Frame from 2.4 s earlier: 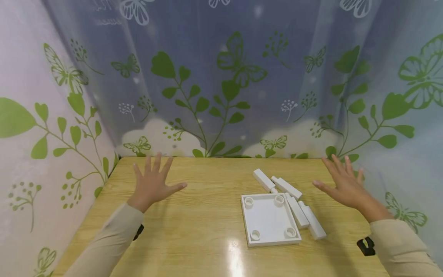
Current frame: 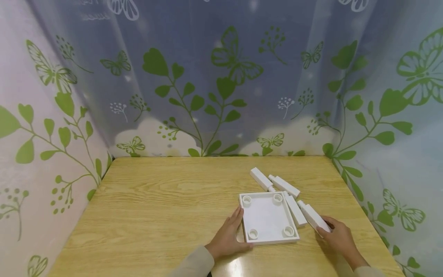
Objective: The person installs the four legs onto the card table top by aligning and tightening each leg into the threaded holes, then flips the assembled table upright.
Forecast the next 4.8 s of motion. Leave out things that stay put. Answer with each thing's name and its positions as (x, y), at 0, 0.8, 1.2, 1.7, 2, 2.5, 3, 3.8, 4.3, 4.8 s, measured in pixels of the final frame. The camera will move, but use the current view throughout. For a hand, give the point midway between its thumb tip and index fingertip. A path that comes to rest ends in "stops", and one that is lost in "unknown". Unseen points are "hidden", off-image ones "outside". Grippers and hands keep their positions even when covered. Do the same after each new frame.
white square table leg: (315, 218) (289, 200) (271, 198) (264, 199) (263, 200) (263, 196) (259, 192) (250, 190) stops
right hand: (314, 219) (291, 200) (274, 197) (267, 197) (266, 196) (267, 191) (264, 183) (251, 179) stops

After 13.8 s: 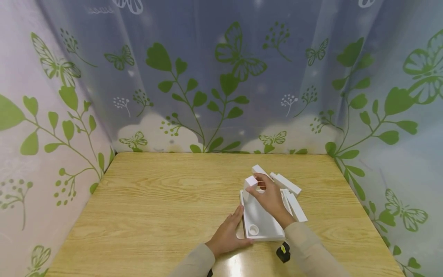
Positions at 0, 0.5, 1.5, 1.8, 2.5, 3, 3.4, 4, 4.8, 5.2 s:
right hand: (249, 179) (249, 179) (250, 179) (251, 177) (261, 199) (281, 198) (293, 201) (296, 206) (301, 203) (300, 200)

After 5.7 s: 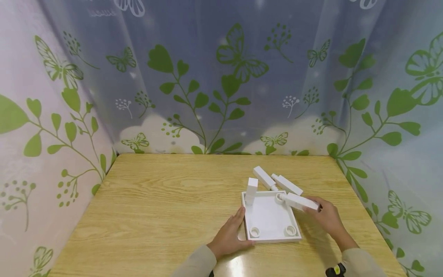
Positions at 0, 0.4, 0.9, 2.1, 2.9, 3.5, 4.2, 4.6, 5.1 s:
white square table leg: (300, 202) (299, 198) (294, 192) (285, 190) stops
right hand: (301, 199) (303, 191) (297, 182) (284, 177) (284, 177) (283, 178) stops

